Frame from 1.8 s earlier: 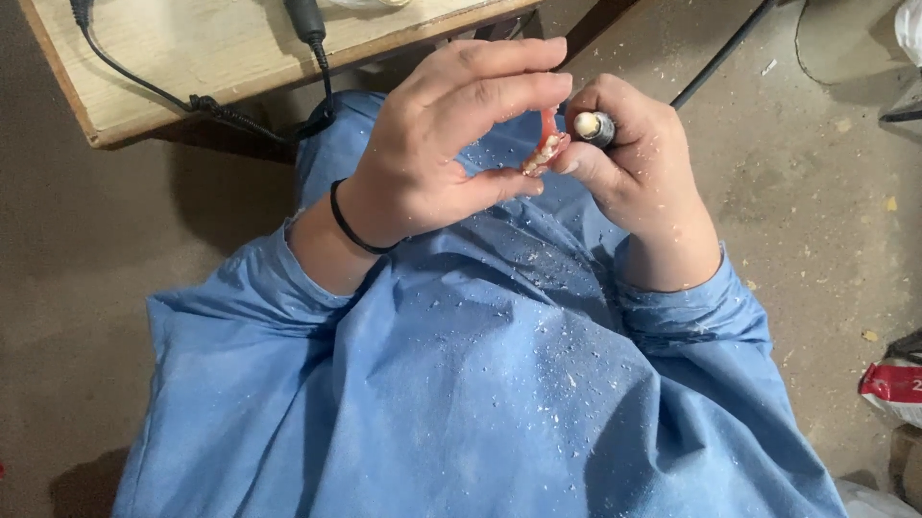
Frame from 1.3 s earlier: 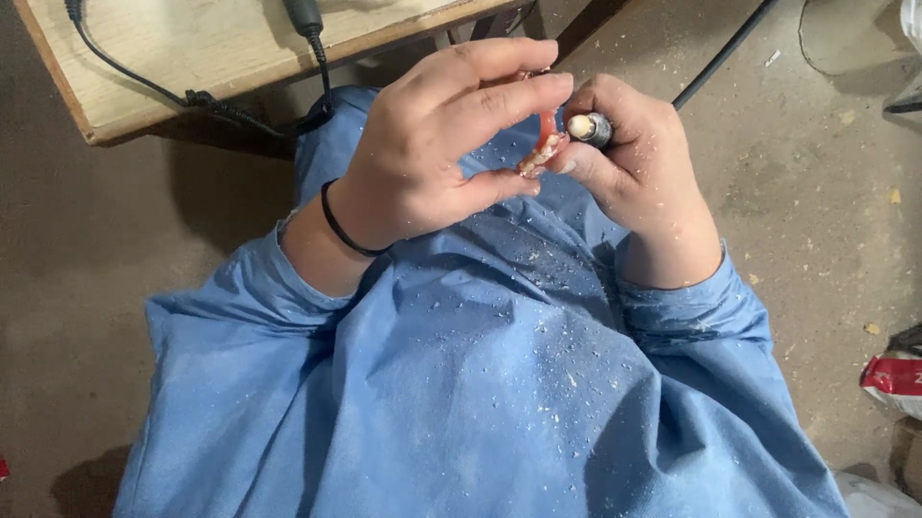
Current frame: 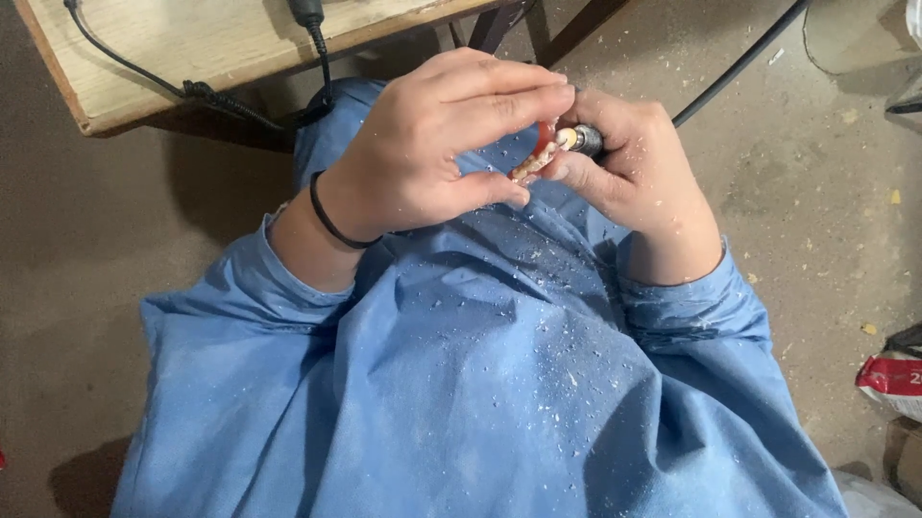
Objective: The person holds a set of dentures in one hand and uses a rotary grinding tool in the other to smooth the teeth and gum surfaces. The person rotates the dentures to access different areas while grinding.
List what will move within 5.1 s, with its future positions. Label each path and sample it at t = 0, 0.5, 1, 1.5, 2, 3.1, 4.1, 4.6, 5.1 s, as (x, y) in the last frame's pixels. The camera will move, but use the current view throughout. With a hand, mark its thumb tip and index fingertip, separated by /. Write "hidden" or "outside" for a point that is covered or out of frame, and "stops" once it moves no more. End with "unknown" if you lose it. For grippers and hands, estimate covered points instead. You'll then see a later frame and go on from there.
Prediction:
pink dentures: (540, 150) (543, 138) (545, 136) (552, 129) (550, 120) (556, 119) (552, 117) (548, 112) (541, 117)
corded rotary grinding tool: (585, 140) (589, 133) (591, 135) (590, 130) (585, 125) (593, 122) (589, 128) (595, 108) (594, 124)
left hand: (544, 201)/(561, 102) (542, 193)/(555, 83) (550, 192)/(558, 80) (561, 191)/(567, 80) (567, 177)/(559, 67) (561, 183)/(569, 66) (555, 183)/(560, 65) (551, 167)/(556, 60) (570, 190)/(535, 97)
right hand: (546, 164)/(543, 139) (553, 148)/(559, 148) (558, 145)/(571, 147) (560, 150)/(552, 128) (564, 146)/(559, 147) (569, 148)/(557, 133) (563, 145)/(549, 136) (551, 130)/(578, 116) (567, 137)/(576, 125)

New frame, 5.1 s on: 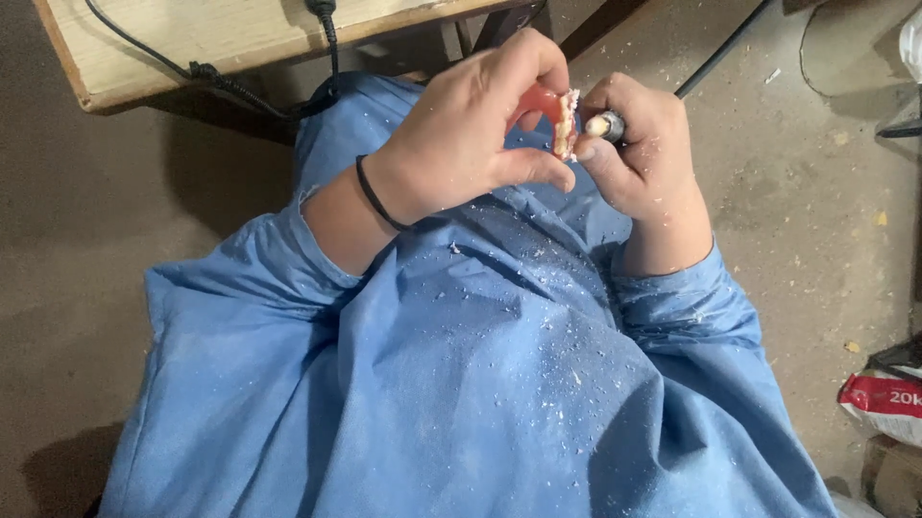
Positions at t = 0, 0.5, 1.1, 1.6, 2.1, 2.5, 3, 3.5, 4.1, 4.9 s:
pink dentures: (559, 117) (562, 127) (557, 122) (557, 117) (556, 121) (550, 113) (557, 120) (560, 142) (556, 143) (558, 135)
corded rotary grinding tool: (608, 127) (599, 135) (594, 133) (597, 139) (590, 122) (589, 127) (592, 124) (596, 149) stops
left hand: (584, 190)/(554, 96) (566, 136)/(554, 114) (562, 126)/(549, 111) (559, 122)/(548, 102) (558, 130)/(543, 108) (553, 122)/(542, 101) (559, 128)/(548, 106) (557, 153)/(555, 121) (552, 151)/(557, 118) (554, 147)/(550, 108)
right hand: (581, 138)/(589, 128) (552, 157)/(579, 144) (557, 154)/(567, 142) (559, 153)/(577, 146) (547, 150)/(577, 129) (550, 150)/(574, 128) (548, 150)/(576, 125) (559, 171)/(573, 161) (565, 174)/(562, 153) (565, 166)/(570, 162)

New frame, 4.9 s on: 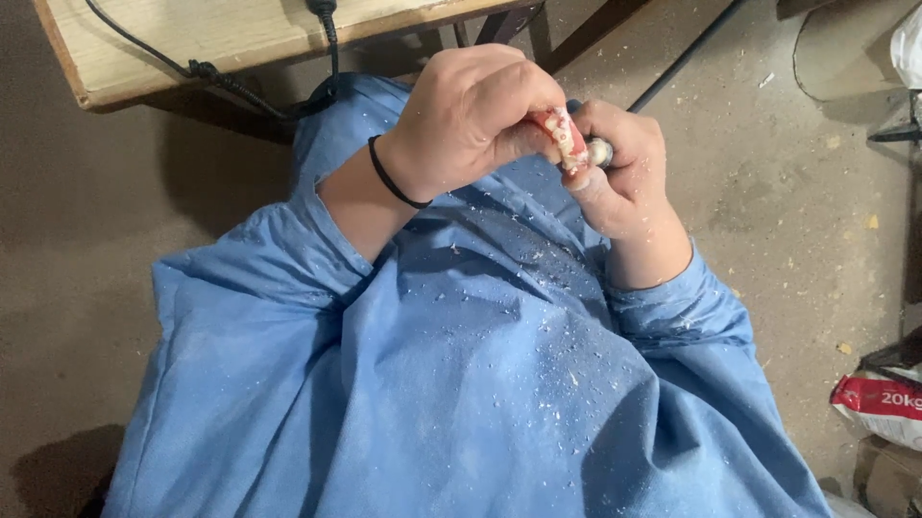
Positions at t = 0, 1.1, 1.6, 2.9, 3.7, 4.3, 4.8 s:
pink dentures: (565, 138) (578, 125) (580, 116) (575, 113) (575, 130) (575, 137) (577, 153)
corded rotary grinding tool: (599, 152) (614, 140) (617, 139) (613, 132) (612, 139) (613, 150) (605, 145)
left hand: (562, 150)/(557, 111) (571, 140)/(565, 108) (575, 138)/(557, 98) (582, 131)/(539, 104) (569, 140)/(567, 114) (571, 147)/(564, 111) (578, 160)/(575, 134)
right hand: (570, 168)/(574, 164) (578, 162)/(587, 147) (593, 159)/(589, 141) (577, 158)/(594, 136) (589, 165)/(586, 144) (591, 167)/(584, 157) (577, 191)/(581, 154)

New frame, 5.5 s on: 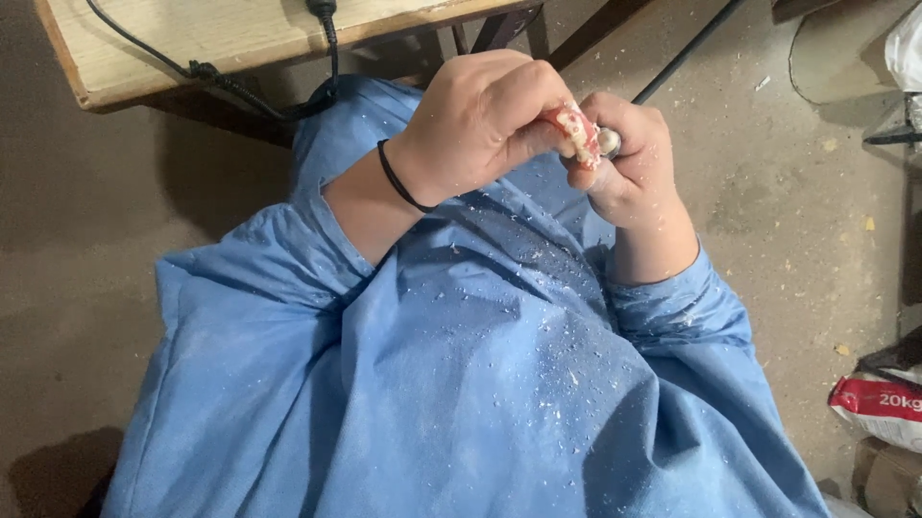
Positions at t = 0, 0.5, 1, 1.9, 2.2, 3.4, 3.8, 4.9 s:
pink dentures: (576, 132) (578, 105) (571, 105) (575, 110) (573, 108) (560, 119) (565, 118) (575, 111)
corded rotary grinding tool: (608, 141) (624, 130) (627, 107) (620, 109) (622, 112) (609, 128) (608, 121) (629, 123)
left hand: (573, 140)/(564, 114) (588, 125)/(559, 98) (575, 117)/(550, 141) (580, 119)/(553, 142) (573, 117)/(553, 142) (556, 127)/(521, 155) (562, 125)/(521, 156) (572, 124)/(543, 138)
right hand: (578, 172)/(583, 158) (595, 134)/(608, 133) (594, 103)/(605, 114) (599, 124)/(598, 109) (599, 121)/(600, 113) (568, 156)/(609, 122) (572, 151)/(600, 122) (590, 123)/(613, 118)

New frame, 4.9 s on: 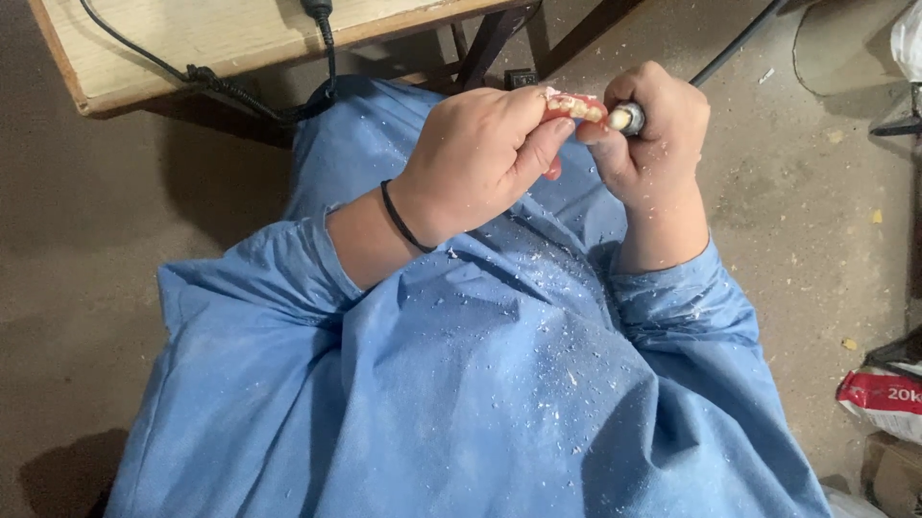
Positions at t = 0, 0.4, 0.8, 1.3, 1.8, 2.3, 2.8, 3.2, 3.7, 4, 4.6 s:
pink dentures: (571, 109) (576, 128) (573, 126) (564, 115) (573, 123) (571, 124) (573, 125) (572, 124) (577, 132) (580, 128) (583, 124)
corded rotary grinding tool: (627, 119) (618, 120) (621, 126) (623, 94) (614, 106) (612, 109) (616, 110) (613, 111) (609, 104) (610, 104) (630, 117)
left hand: (567, 122)/(539, 137) (565, 132)/(528, 131) (568, 136)/(526, 135) (570, 109)/(582, 97) (574, 107)/(573, 99) (570, 104)/(568, 100) (575, 106)/(573, 102) (570, 105)/(571, 102) (582, 120)/(573, 116) (584, 121)/(575, 119) (584, 104)/(576, 99)
right hand: (587, 121)/(611, 114) (578, 158)/(607, 119) (582, 163)/(611, 123) (596, 117)/(604, 98) (585, 124)/(592, 111) (581, 116)/(588, 116) (582, 130)/(594, 108) (584, 125)/(590, 111) (582, 116)/(594, 112) (586, 111)/(590, 115) (599, 130)/(605, 110)

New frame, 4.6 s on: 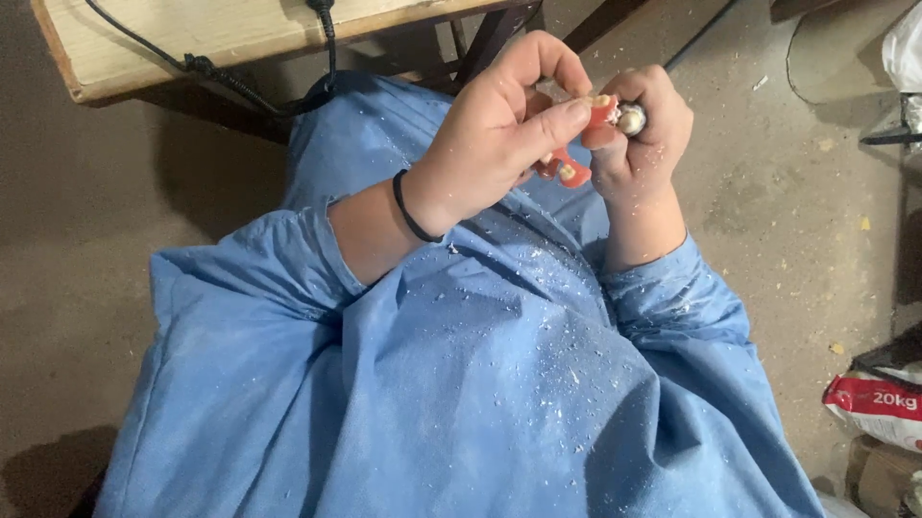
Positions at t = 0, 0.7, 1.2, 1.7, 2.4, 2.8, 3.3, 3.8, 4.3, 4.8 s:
pink dentures: (586, 125) (587, 131) (586, 128) (588, 121) (594, 144) (591, 136) (562, 107) (554, 131) (549, 135) (540, 136)
corded rotary grinding tool: (631, 119) (625, 119) (624, 117) (623, 119) (618, 134) (623, 139) (631, 119) (605, 124) (593, 130) (582, 132)
left hand: (587, 105)/(580, 100) (588, 105)/(580, 107) (587, 105)/(574, 108) (585, 101)/(579, 98) (594, 132)/(594, 118) (587, 138)/(587, 117) (573, 120)/(559, 93) (550, 129)/(539, 119) (545, 134)/(530, 120) (537, 133)/(518, 122)
right hand: (601, 132)/(605, 113) (599, 143)/(602, 120) (592, 139)/(601, 117) (593, 134)/(596, 111) (589, 164)/(595, 145) (589, 157)/(596, 147) (604, 141)/(607, 127) (565, 158)/(593, 129) (563, 166)/(580, 136) (550, 162)/(572, 140)

